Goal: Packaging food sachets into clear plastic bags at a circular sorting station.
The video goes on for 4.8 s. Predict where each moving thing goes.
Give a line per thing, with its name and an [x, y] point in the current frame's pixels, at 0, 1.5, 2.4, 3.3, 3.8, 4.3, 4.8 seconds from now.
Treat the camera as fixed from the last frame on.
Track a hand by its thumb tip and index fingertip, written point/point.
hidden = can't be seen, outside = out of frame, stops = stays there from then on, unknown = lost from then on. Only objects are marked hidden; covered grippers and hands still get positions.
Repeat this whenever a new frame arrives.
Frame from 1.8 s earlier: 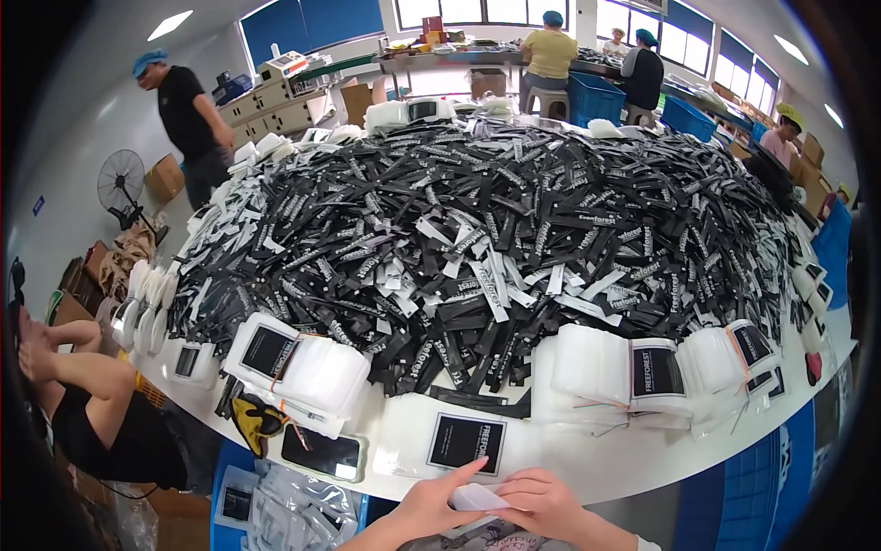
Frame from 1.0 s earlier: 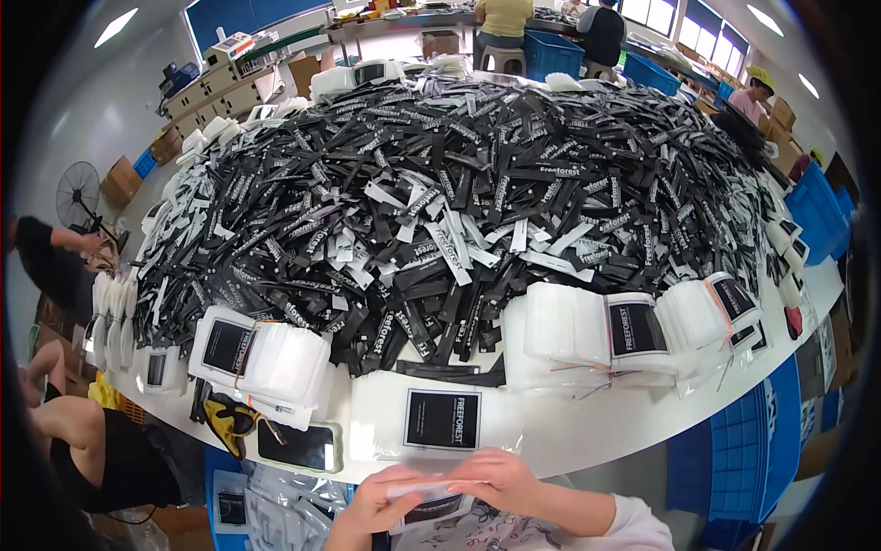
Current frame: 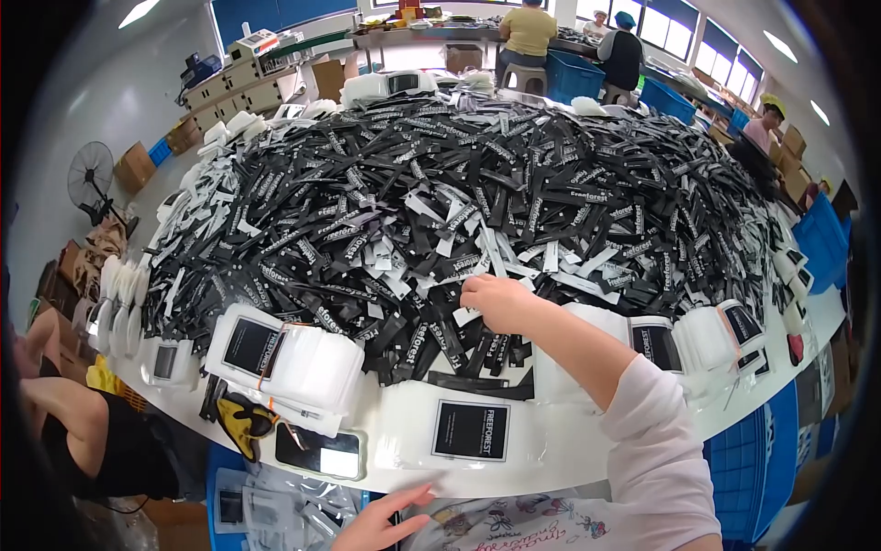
clear plastic bag with black label: [468, 431] [486, 472] [468, 511] [506, 500] [485, 494] [483, 491] [490, 489]
black and white sachet: [468, 311] [560, 481] [508, 499] [529, 472] [523, 479] hidden hidden
left hand: [426, 518]/[428, 486] [521, 519]/[524, 473] [490, 522]/[497, 480] [531, 522]/[498, 450] [527, 513]/[520, 455] [501, 497]/[496, 453] [507, 489]/[482, 426]
right hand: [484, 315]/[468, 306] [528, 483]/[549, 472] [499, 512]/[503, 490] [521, 482]/[504, 446] [514, 503]/[519, 486] [519, 494]/[523, 464] [525, 481]/[518, 470]

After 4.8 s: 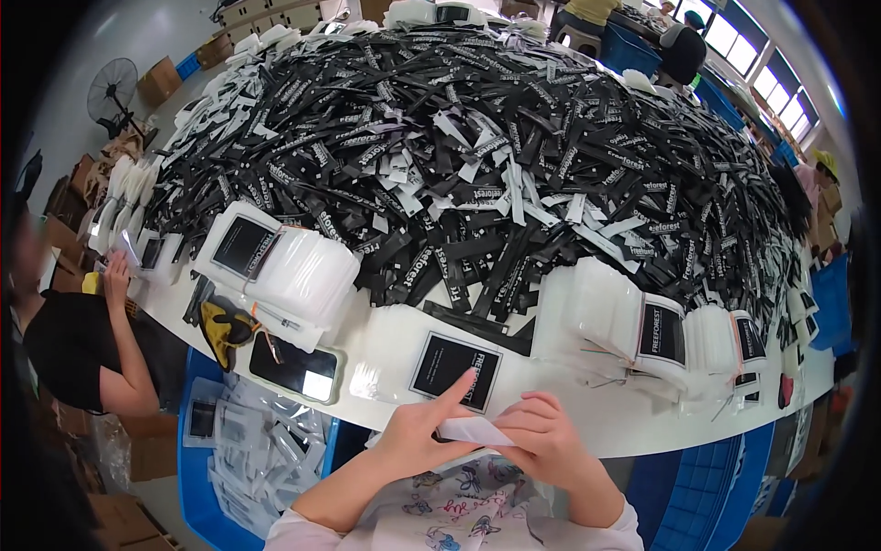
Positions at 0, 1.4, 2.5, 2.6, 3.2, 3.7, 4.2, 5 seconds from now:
clear plastic bag with black label: [461, 441] [271, 433] hidden hidden hidden hidden hidden hidden
clear plastic bag with black label: [452, 369] [452, 369] [471, 386] [470, 384] [453, 420] [433, 420] [452, 455] [470, 439]
black and white sachet: hidden hidden [595, 419] [613, 450] [522, 443] [519, 445] [526, 444] [529, 432]
left hand: [478, 446]/[466, 368] [456, 446]/[467, 409] [459, 432]/[478, 421] [459, 428]/[481, 417] [487, 458]/[507, 407] [481, 457]/[499, 400] [487, 464]/[504, 420] [493, 475]/[482, 389]
right hand: [499, 440]/[495, 426] [493, 310]/[487, 298] [586, 407]/[580, 414] [602, 433]/[588, 438] [492, 438]/[510, 422] [478, 437]/[486, 426] [491, 454]/[501, 438] [504, 441]/[517, 390]

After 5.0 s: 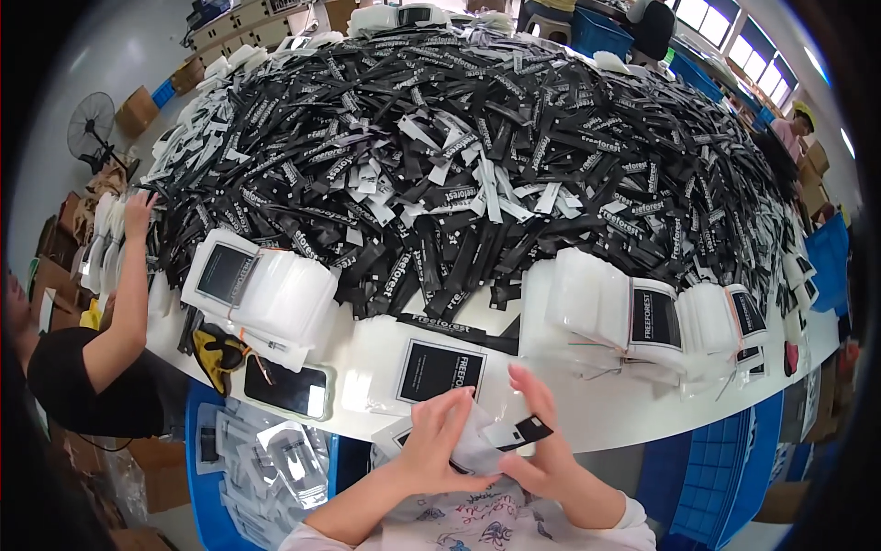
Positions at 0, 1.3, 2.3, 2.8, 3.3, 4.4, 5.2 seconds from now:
clear plastic bag with black label: [461, 444] [294, 472] hidden hidden hidden hidden hidden
clear plastic bag with black label: [439, 373] [439, 373] [439, 373] [442, 378] [476, 402] [434, 432] [460, 442]
black and white sachet: hidden hidden [485, 463] [584, 401] [556, 417] [588, 416] [513, 455]
left hand: [492, 476]/[470, 392] [300, 480]/[297, 452] [492, 466]/[509, 440] [462, 423]/[472, 396] [503, 460]/[517, 425] [473, 455]/[465, 400] [494, 469]/[476, 384]
right hand: [495, 443]/[505, 391] [515, 245]/[490, 228] [491, 472]/[481, 442] [564, 391]/[557, 408] [523, 423]/[548, 408] [543, 441]/[531, 425] [493, 455]/[502, 433]

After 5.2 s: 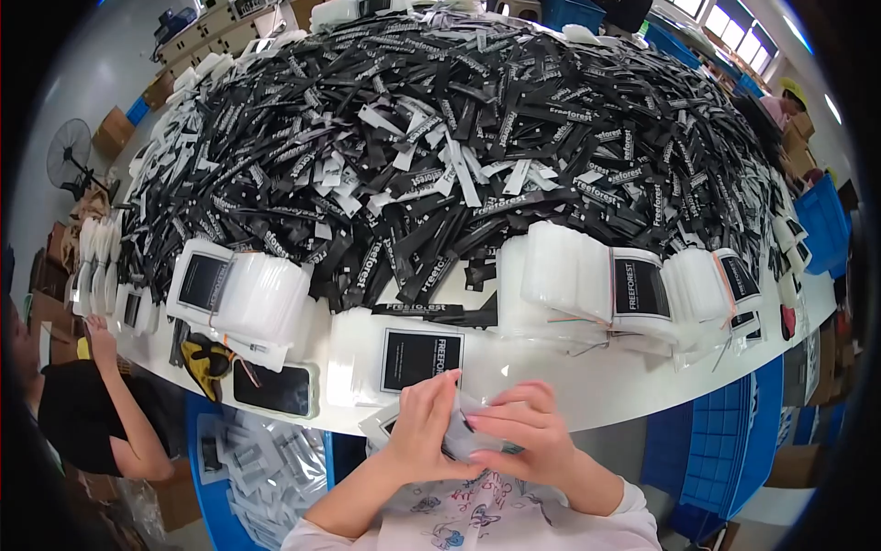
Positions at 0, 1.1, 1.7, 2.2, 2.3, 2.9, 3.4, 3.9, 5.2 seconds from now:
clear plastic bag with black label: [443, 434] [413, 450] [251, 455] hidden hidden hidden hidden hidden hidden
clear plastic bag with black label: [421, 361] [421, 361] [421, 361] [421, 361] [421, 361] [441, 368] [418, 422] [445, 444] [451, 427]
black and white sachet: hidden hidden [457, 164] [548, 202] [614, 276] [589, 376] [499, 422] [496, 429] hidden
left hand: [484, 458]/[453, 374] [389, 443]/[399, 431] [391, 446]/[384, 405] [440, 417]/[438, 388] [427, 414]/[428, 389] [417, 405]/[420, 398] [481, 447]/[478, 388] [470, 459]/[473, 399] [472, 449]/[442, 363]
right hand: [479, 445]/[485, 422] [437, 434]/[431, 416] [453, 176]/[476, 174] [525, 199]/[518, 190] [612, 284]/[563, 253] [574, 372]/[563, 387] [478, 434]/[484, 412] [466, 447]/[474, 427] [483, 451]/[484, 434]

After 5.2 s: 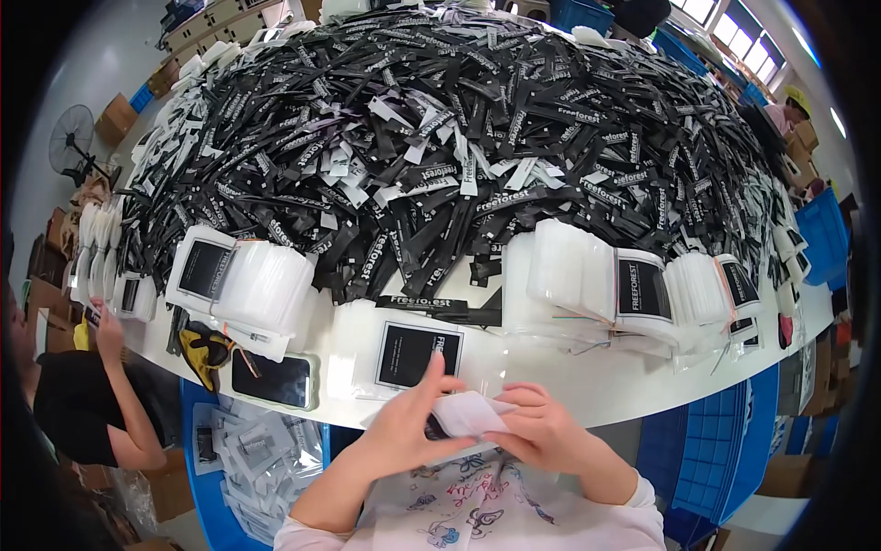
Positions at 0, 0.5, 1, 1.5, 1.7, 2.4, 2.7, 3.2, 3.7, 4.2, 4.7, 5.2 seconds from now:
clear plastic bag with black label: [454, 420] [452, 437] [281, 472] hidden hidden hidden hidden hidden hidden hidden hidden hidden
clear plastic bag with black label: [417, 355] [417, 355] [417, 355] [417, 355] [417, 355] [420, 366] [459, 390] [434, 414] [451, 439] [455, 433] [450, 427] [452, 425]
black and white sachet: hidden hidden hidden [447, 157] [421, 160] [570, 376] [541, 393] [507, 439] [516, 421] [518, 417] [492, 412] hidden
left hand: [474, 443]/[447, 356] [451, 430]/[456, 415] [273, 476]/[273, 457] [355, 452]/[348, 417] [384, 448]/[387, 418] [451, 411]/[460, 379] [472, 436]/[487, 411] [480, 437]/[489, 386] [473, 447]/[481, 398] [490, 457]/[459, 379] [492, 455]/[458, 378] [474, 448]/[450, 362]
right hand: [484, 445]/[486, 429] [478, 427]/[475, 419] [417, 282]/[425, 280] [452, 176]/[443, 165] [432, 194]/[427, 177] [565, 361]/[558, 371] [520, 396]/[529, 399] [477, 438]/[480, 422] [486, 430]/[502, 421] [507, 415]/[481, 383] [478, 426]/[477, 372] [479, 449]/[489, 437]

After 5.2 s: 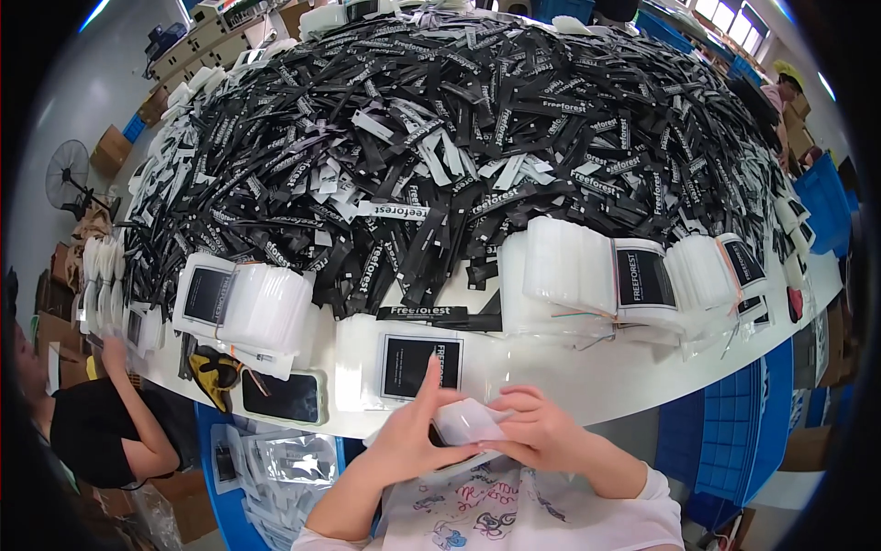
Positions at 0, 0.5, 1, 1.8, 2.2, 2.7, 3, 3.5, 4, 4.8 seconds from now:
clear plastic bag with black label: [458, 431] [433, 443] [276, 464] hidden hidden hidden hidden hidden hidden hidden
clear plastic bag with black label: [420, 368] [420, 368] [420, 368] [420, 368] [439, 385] [469, 405] [446, 428] [454, 451] [457, 426] [459, 426]
black and white sachet: [392, 211] [392, 211] [369, 216] [411, 232] [588, 389] [547, 399] [512, 419] [495, 445] [555, 414] hidden
left hand: [480, 452]/[451, 369] [430, 434]/[440, 423] [326, 509]/[311, 462] [441, 409]/[455, 381] [438, 419]/[454, 394] [495, 456]/[500, 417] [497, 456]/[482, 392] [475, 468]/[472, 410] [500, 442]/[466, 372] [485, 449]/[450, 360]
right hand: [486, 453]/[495, 441] [460, 431]/[458, 421] [389, 244]/[381, 232] [427, 261]/[423, 255] [570, 375]/[570, 380] [512, 403]/[531, 364] [485, 417]/[493, 400] [469, 455]/[476, 440] [557, 402]/[516, 396] [488, 450]/[488, 440]

